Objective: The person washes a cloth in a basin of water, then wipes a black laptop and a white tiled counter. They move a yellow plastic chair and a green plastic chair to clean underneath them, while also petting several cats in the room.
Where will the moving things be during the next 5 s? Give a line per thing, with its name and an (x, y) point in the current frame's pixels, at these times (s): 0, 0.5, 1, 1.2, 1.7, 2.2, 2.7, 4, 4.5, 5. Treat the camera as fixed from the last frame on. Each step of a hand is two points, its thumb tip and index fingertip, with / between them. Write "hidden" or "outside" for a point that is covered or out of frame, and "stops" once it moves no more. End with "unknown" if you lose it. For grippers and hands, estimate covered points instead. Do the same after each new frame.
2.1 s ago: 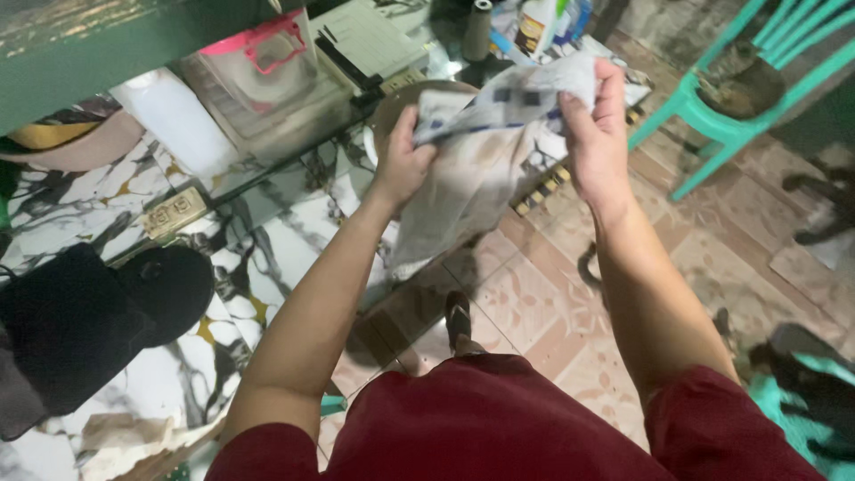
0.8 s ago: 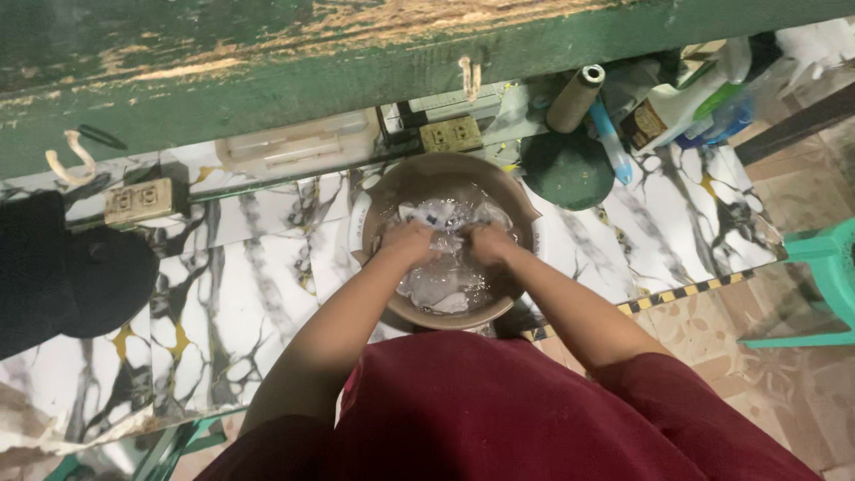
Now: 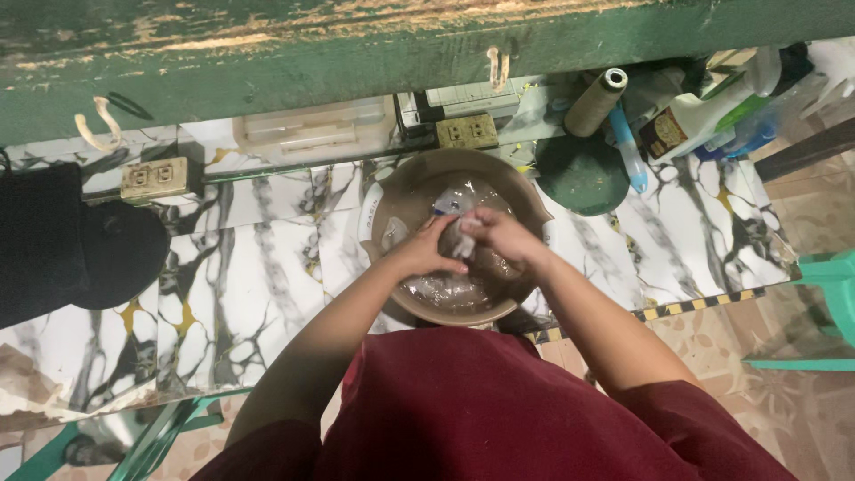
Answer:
white cloth with blue markings: (458, 234) (482, 224) (465, 247) (463, 246) (457, 228) (459, 226) (483, 232) outside outside outside
left hand: (463, 272)/(452, 217) (503, 240)/(490, 200) (479, 227)/(480, 217) (494, 220)/(486, 221) (476, 215)/(467, 231) (476, 212)/(468, 228) (504, 241)/(488, 211) outside outside outside
right hand: (463, 224)/(456, 223) (504, 206)/(482, 215) (449, 254)/(443, 250) (447, 253)/(444, 241) (451, 257)/(448, 250) (448, 261)/(449, 254) (478, 261)/(485, 229) outside outside outside

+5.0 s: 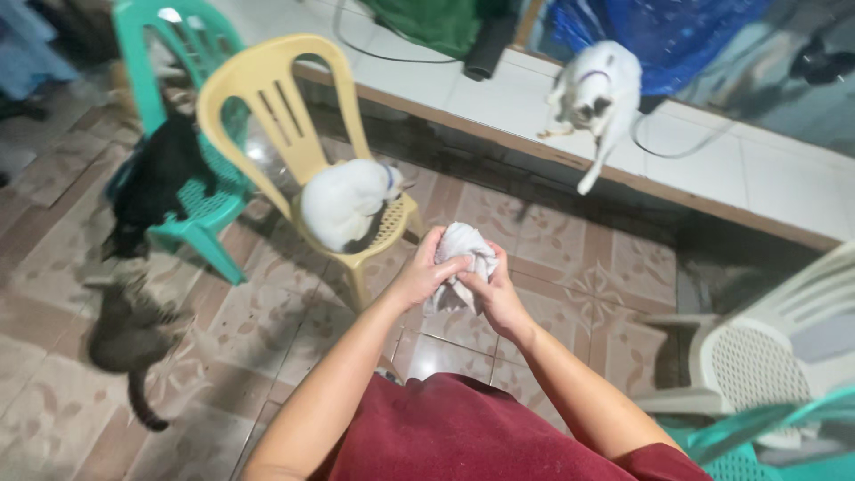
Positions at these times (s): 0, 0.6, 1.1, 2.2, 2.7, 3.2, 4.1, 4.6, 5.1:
white cloth with blue markings: (461, 263) (553, 120) (686, 46) outside outside outside (704, 118) (687, 133) (731, 136)
plain black mouse pad: hidden hidden outside outside outside outside (761, 140) (770, 126) (767, 121)
left hand: (468, 259)/(461, 235) (567, 102)/(568, 100) (712, 13)/(707, 25) outside outside outside (732, 97)/(712, 90) (705, 102)/(679, 114) (689, 129)/(681, 127)
right hand: (463, 273)/(478, 242) (562, 122)/(565, 111) (848, 11)/outside outside outside outside (786, 166)/(805, 155) (780, 134)/(816, 127) (729, 127)/(747, 123)

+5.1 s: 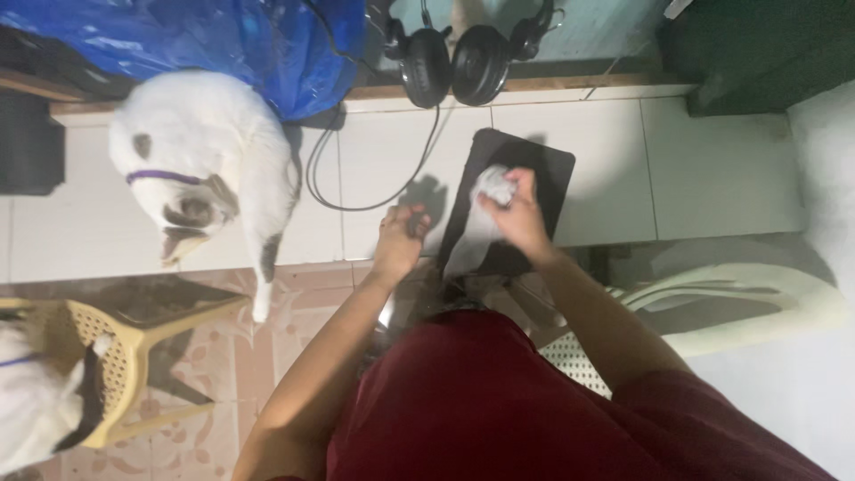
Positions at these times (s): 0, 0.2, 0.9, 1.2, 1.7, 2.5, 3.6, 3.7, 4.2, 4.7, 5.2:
white cloth with blue markings: (484, 211) (459, 200) (447, 200) (434, 218) (485, 176) (445, 232) (394, 279) (434, 201) (359, 324) (361, 246) (464, 190)
plain black mouse pad: (510, 203) (499, 218) (487, 228) (477, 226) (452, 236) (433, 248) (415, 219) (411, 227) (418, 230) (424, 230) (412, 229)
left hand: (429, 221)/(423, 210) (442, 261)/(441, 234) (438, 282)/(428, 246) (436, 273)/(414, 248) (415, 225)/(404, 214) (385, 266)/(366, 255) (337, 246)/(332, 245) stops
right hand: (475, 202)/(497, 179) (455, 228)/(453, 209) (440, 229)/(434, 216) (440, 236)/(428, 220) (489, 190)/(490, 171) (440, 265)/(438, 253) (391, 288)/(387, 275) (435, 192)/(438, 177) (369, 322)/(358, 308) (367, 267)/(363, 253) (449, 220)/(461, 174)

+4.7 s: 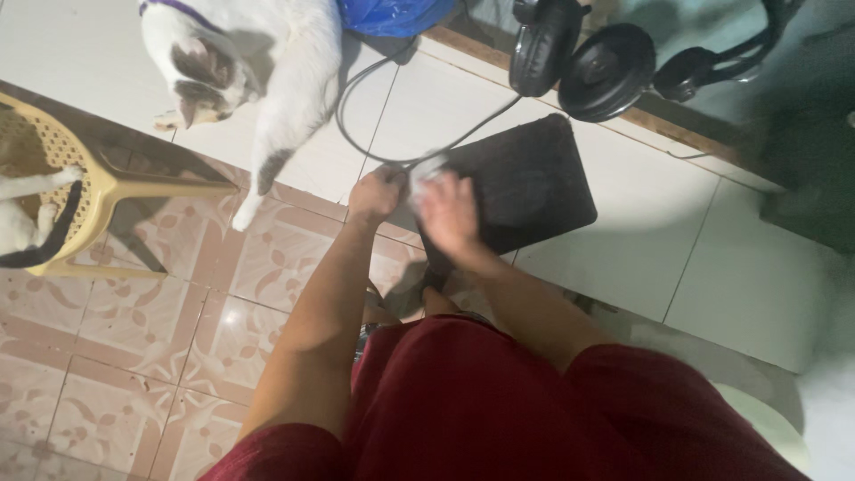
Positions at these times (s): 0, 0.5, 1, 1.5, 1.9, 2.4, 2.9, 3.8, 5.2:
white cloth with blue markings: (427, 178) (557, 164) (435, 230) (590, 141) (486, 102) (490, 200) (391, 235) (392, 283) outside
plain black mouse pad: (502, 190) (489, 184) (478, 182) (488, 243) (283, 311) (302, 333) (251, 342) (242, 344) hidden
left hand: (402, 176)/(397, 174) (401, 174)/(396, 169) (406, 183)/(381, 173) (419, 261)/(421, 247) (299, 285)/(300, 272) (277, 321)/(280, 306) (241, 345)/(243, 338) (245, 331)/(243, 311) unknown
right hand: (425, 201)/(427, 185) (526, 188)/(563, 146) (450, 240)/(450, 220) (560, 142)/(587, 115) (458, 129)/(467, 103) (488, 225)/(491, 206) (400, 251)/(384, 246) (397, 290)/(390, 274) unknown

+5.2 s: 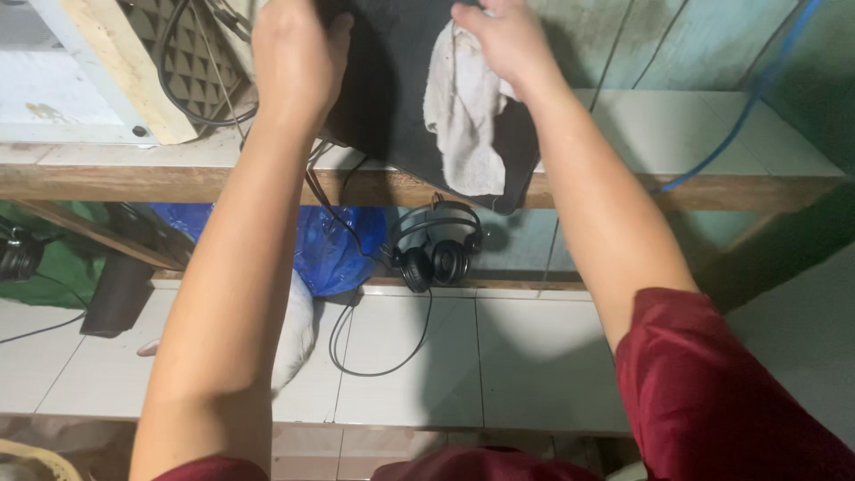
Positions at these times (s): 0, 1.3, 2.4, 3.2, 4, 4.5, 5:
white cloth with blue markings: (465, 107) (394, 331) (272, 369) (126, 409) (167, 355) (146, 366) (147, 361)
black mouse pad with red pattern: (118, 297) (118, 297) (118, 297) (118, 297) (118, 297) (24, 329) outside
left hand: (350, 15)/outside (269, 372)/(261, 366) (257, 405)/(250, 399) outside (76, 380)/(67, 365) (107, 347)/(85, 318) (18, 377)/(4, 364)
right hand: (456, 12)/(462, 4) (380, 335)/(391, 300) (286, 386)/(258, 370) (131, 419)/(149, 390) (143, 375)/(166, 343) (129, 375)/(150, 344) (130, 377)/(141, 345)

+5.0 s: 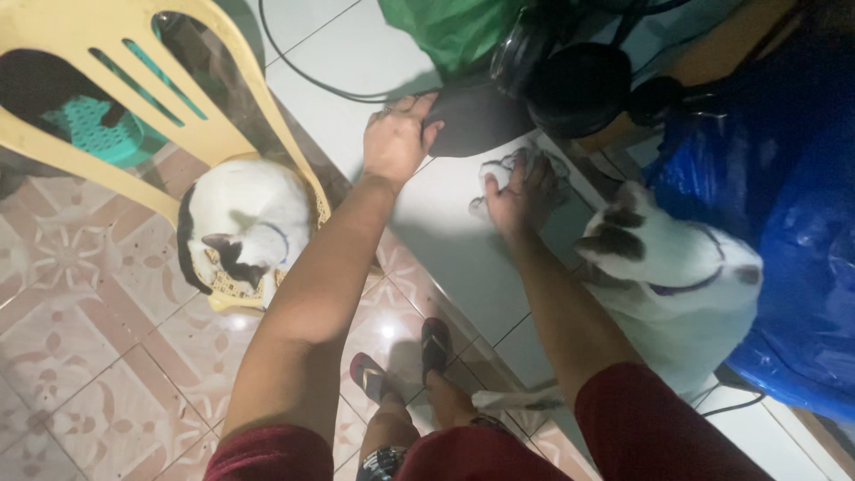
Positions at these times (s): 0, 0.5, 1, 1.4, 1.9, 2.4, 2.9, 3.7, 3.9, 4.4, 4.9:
white cloth with blue markings: (514, 180) (478, 215) (486, 170) (331, 312) (447, 224) (431, 338) (608, 433) outside outside outside (853, 420)
black mouse pad with red pattern: (478, 118) (400, 146) (339, 188) (227, 246) (268, 431) (336, 401) (547, 424) outside (831, 436) stops
left hand: (436, 127)/(433, 96) (355, 155)/(363, 121) (277, 227)/(272, 202) (171, 310)/(136, 292) (275, 415)/(219, 360) (274, 401)/(285, 380) (542, 455)/(513, 411) (851, 431)/(808, 369) (758, 421)/(769, 386) (732, 457)/(762, 420) (725, 459)/(755, 417)
right hand: (487, 184)/(520, 155) (462, 214)/(478, 186) (464, 172)/(489, 144) (347, 312)/(342, 291) (413, 241)/(436, 203) (445, 318)/(429, 310) (614, 405)/(598, 365) outside outside outside (796, 405)/(809, 385)

